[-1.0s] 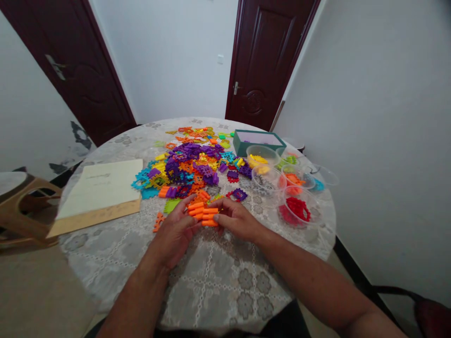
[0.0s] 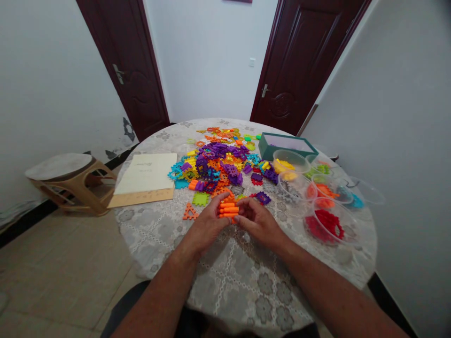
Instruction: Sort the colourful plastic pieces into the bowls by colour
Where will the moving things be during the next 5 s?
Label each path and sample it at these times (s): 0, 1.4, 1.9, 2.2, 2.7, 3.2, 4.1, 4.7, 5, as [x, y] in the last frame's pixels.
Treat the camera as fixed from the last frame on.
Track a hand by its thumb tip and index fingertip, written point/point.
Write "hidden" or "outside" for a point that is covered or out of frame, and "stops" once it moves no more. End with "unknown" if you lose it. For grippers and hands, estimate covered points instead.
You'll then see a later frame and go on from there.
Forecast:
bunch of orange ribbed pieces: [228, 207] [342, 177] [330, 189] [330, 189] hidden hidden hidden hidden hidden
orange ribbed piece: [230, 213] [335, 182] [328, 191] [328, 191] hidden hidden hidden hidden hidden
yellow toothed square piece: hidden [245, 216] [245, 216] [245, 216] [245, 216] [245, 219] [243, 204] [245, 197] [236, 201]
left hand: [235, 219]/[231, 193] [225, 195]/[215, 184] [219, 192]/[213, 183] [208, 188]/[203, 181] [196, 195]/[192, 187] [198, 221]/[196, 213] [221, 213]/[228, 201] [220, 214]/[228, 195] [226, 215]/[229, 197]
right hand: [236, 218]/[236, 207] [336, 184]/[342, 173] [344, 183]/[353, 177] [351, 184]/[348, 179] [256, 221]/[250, 209] [243, 224]/[243, 214] [246, 207]/[244, 202] [252, 202]/[248, 196] [247, 207]/[241, 203]

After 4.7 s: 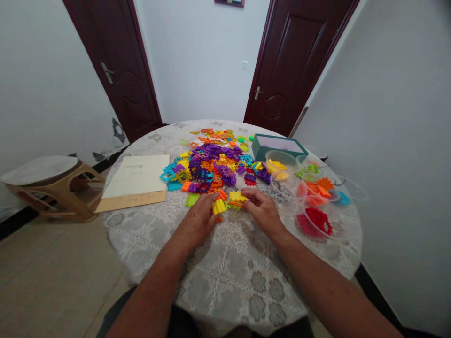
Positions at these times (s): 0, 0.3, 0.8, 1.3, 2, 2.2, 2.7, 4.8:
yellow toothed square piece: [237, 197] [229, 201] [223, 203] [235, 208] [288, 156] [287, 160] hidden hidden
yellow ribbed piece: [219, 207] [218, 207] [221, 207] [231, 211] [287, 159] hidden hidden hidden
left hand: [213, 215]/[221, 196] [219, 216]/[222, 198] [228, 213]/[223, 192] [236, 213]/[230, 188] [220, 195]/[218, 193] [212, 190]/[208, 189] [206, 191]/[202, 187] [202, 223]/[205, 216]
right hand: [244, 202]/[241, 196] [239, 207]/[234, 203] [230, 215]/[230, 208] [235, 215]/[234, 208] [294, 158]/[290, 153] [296, 158]/[291, 152] [277, 184]/[268, 182] [260, 164]/[254, 163]

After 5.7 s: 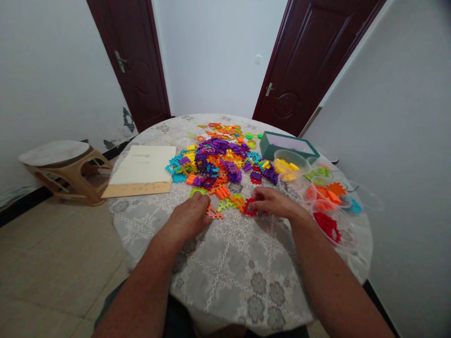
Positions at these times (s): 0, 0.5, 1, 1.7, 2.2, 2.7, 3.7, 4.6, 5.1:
red toothed frame piece: [250, 207] [248, 212] [246, 214] [243, 212] [240, 216] [241, 219] [315, 225] hidden hidden
orange triangular lattice piece: [214, 213] [214, 213] [217, 204] [216, 209] [217, 211] [217, 206] [208, 201] [209, 204] [224, 210]
orange lattice piece: [239, 202] [239, 202] [239, 202] [239, 202] [239, 202] [239, 202] [239, 202] [243, 207] [228, 204]
left hand: [210, 216]/[209, 210] [210, 217]/[211, 205] [214, 205]/[222, 194] [219, 202]/[221, 201] [218, 206]/[220, 198] [220, 201]/[220, 194] [214, 196]/[212, 190] [209, 199]/[212, 195] [224, 207]/[230, 204]
right hand: [251, 206]/[255, 205] [248, 210]/[248, 206] [245, 211]/[246, 209] [242, 210]/[243, 208] [242, 211]/[242, 209] [242, 211]/[240, 210] [317, 207]/[311, 206] [245, 205]/[244, 204] [227, 209]/[229, 199]

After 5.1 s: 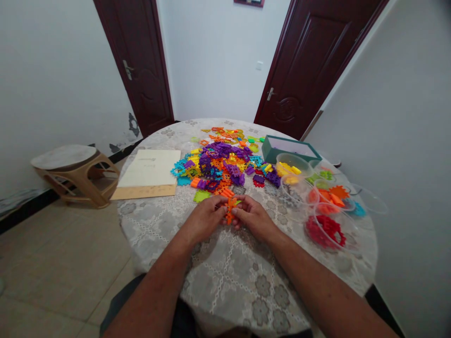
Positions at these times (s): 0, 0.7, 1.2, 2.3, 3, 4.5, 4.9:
orange triangular lattice piece: [228, 212] [212, 204] [214, 194] [234, 204] [335, 179] hidden hidden
orange lattice piece: [232, 207] [215, 196] [218, 190] [235, 205] [337, 180] hidden hidden
orange ribbed piece: [227, 193] [225, 195] [237, 197] [233, 201] [344, 178] hidden hidden
left hand: [228, 209]/[233, 206] [212, 199]/[209, 180] [213, 200]/[216, 181] [245, 208]/[238, 188] [237, 203]/[230, 192] [223, 215]/[225, 209] [222, 208]/[224, 198]
right hand: [231, 211]/[233, 201] [230, 206]/[225, 196] [242, 197]/[237, 199] [238, 201]/[240, 192] [328, 180]/[328, 173] [241, 218]/[242, 205] [246, 213]/[246, 198]

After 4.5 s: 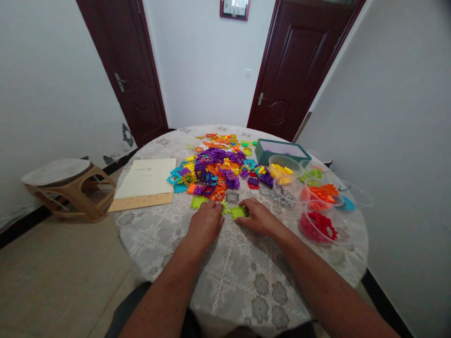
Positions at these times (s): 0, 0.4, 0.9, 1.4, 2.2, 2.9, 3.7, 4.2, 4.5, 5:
lime green toothed square piece: [238, 213] [240, 208] [232, 206] [235, 214] [237, 211] [234, 212] [318, 170] [315, 173] hidden hidden
lime green triangular lattice piece: [226, 209] [220, 206] [231, 206] [237, 209] [239, 206] [237, 206] [320, 168] [316, 173] hidden hidden
lime green toothed square piece: [199, 202] [199, 202] [199, 202] [200, 203] [227, 213] [233, 213] [316, 173] [313, 175] hidden hidden
left hand: [221, 218]/[222, 213] [219, 212]/[221, 202] [232, 213]/[232, 203] [198, 209]/[197, 198] [226, 209]/[223, 220] [230, 205]/[227, 216] [229, 203]/[223, 210] [228, 203]/[223, 209] [222, 201]/[219, 206] [205, 200]/[203, 187]
right hand: [239, 220]/[239, 208] [243, 215]/[242, 201] [236, 214]/[235, 209] [238, 213]/[237, 205] [239, 211]/[237, 202] [243, 210]/[233, 201] [321, 170]/[321, 161] [335, 171]/[325, 167] [305, 172]/[297, 169] [232, 175]/[234, 168]

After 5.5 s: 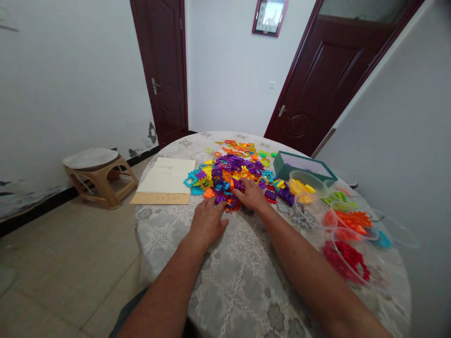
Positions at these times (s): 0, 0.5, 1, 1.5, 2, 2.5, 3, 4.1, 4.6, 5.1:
purple square piece with picture: hidden [234, 238] [239, 246] stops
cluster of orange lattice pieces: [239, 213] [244, 231] [246, 226] [245, 223] [237, 219] [239, 226] stops
dark purple toothed square piece: hidden [252, 217] [264, 226] [260, 226] [261, 224] [265, 227] [265, 227] [265, 227] [265, 227] [268, 216]
purple ribbed piece: [239, 186] [248, 214] [255, 216] [262, 218] [265, 218] [266, 226] [266, 226] [268, 224] [276, 210] [273, 218]
light purple ribbed piece: hidden [243, 216] [253, 206] stops
purple lattice piece: hidden hidden hidden hidden hidden hidden hidden [235, 203] [235, 207] [239, 213]
left hand: [226, 220]/[227, 205] [227, 243]/[232, 238] [225, 234]/[228, 212] [240, 244]/[240, 218] [237, 232]/[231, 220] [238, 233]/[233, 219] [237, 215]/[239, 204] [236, 203]/[233, 197] [235, 206]/[234, 198] [236, 218]/[241, 214]
right hand: [235, 190]/[239, 182] [251, 221]/[245, 210] unknown

